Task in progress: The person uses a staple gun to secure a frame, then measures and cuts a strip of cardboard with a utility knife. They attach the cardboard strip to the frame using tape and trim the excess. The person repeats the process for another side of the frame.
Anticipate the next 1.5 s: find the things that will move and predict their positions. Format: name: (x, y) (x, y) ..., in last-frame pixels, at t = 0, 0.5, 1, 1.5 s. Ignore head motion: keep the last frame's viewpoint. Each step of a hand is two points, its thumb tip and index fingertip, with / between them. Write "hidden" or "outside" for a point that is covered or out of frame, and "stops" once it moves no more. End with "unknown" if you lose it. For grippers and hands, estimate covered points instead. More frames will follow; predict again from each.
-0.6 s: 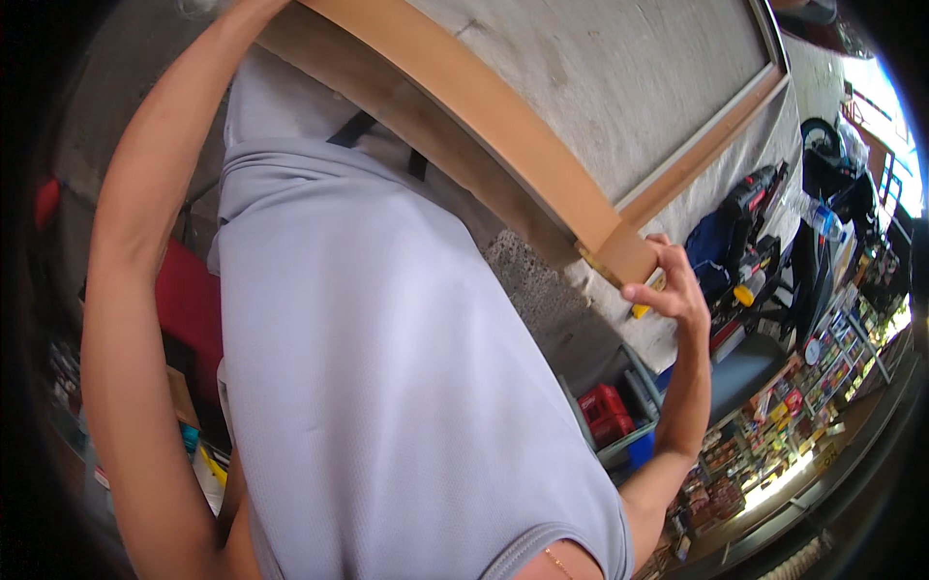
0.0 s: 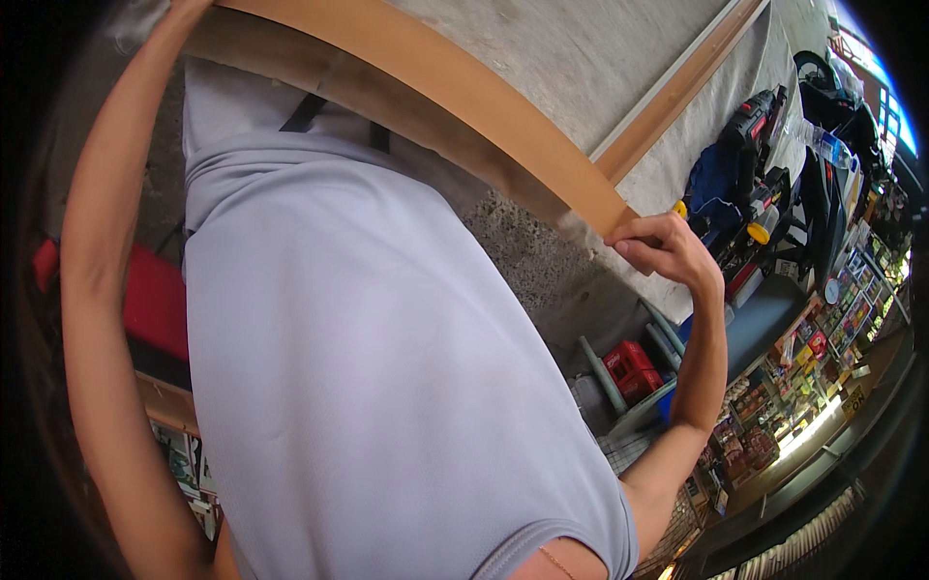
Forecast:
right hand: (621, 250)/(613, 244) (605, 222)/(604, 229) (598, 218)/(600, 222) (591, 220)/(598, 219)

